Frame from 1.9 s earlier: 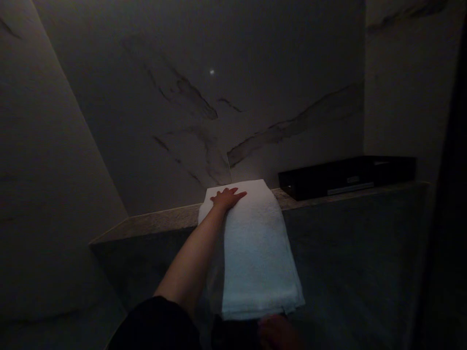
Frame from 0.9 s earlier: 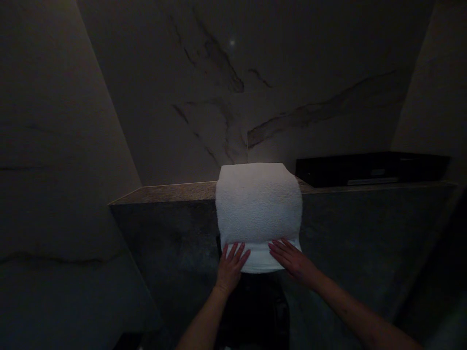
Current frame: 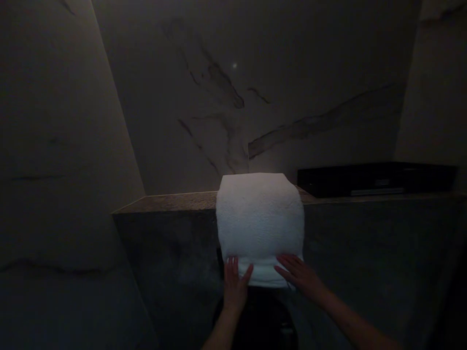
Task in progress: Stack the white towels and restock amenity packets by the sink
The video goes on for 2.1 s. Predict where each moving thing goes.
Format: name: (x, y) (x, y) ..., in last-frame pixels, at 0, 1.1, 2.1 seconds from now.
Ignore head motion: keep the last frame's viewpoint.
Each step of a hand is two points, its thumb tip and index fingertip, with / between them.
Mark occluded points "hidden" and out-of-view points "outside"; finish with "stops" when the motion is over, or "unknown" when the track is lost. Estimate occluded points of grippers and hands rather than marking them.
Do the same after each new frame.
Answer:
white towel: (260, 228) (260, 223) (264, 212)
left hand: (239, 278)/(252, 266) (240, 248)/(243, 244) (248, 233)/(249, 220)
right hand: (293, 275)/(274, 268) (269, 263)/(250, 259) (262, 225)/(252, 213)

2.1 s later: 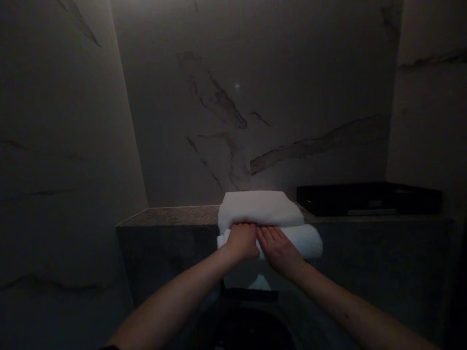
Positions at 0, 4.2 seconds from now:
left hand: (253, 252)/(253, 238) (257, 187)/(266, 182)

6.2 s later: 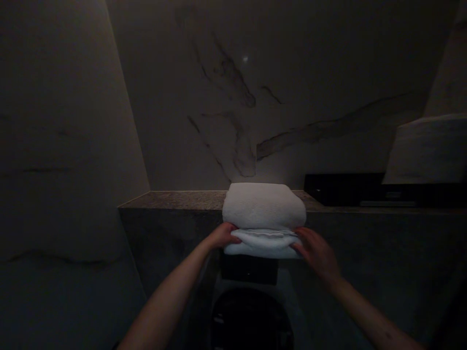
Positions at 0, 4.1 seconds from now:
white towel: (263, 221) (399, 132)
left hand: (239, 244)/(240, 240) (407, 166)/(389, 146)

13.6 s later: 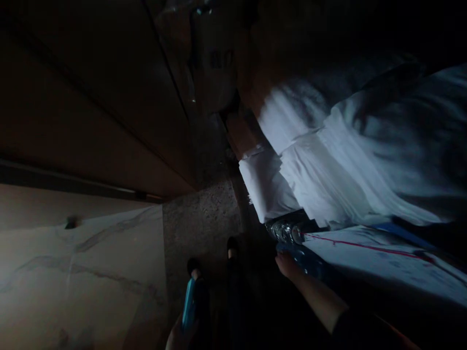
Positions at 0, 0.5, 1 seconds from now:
right hand: (279, 260)/(276, 264) (285, 237)/(282, 235) (282, 235)/(284, 237)

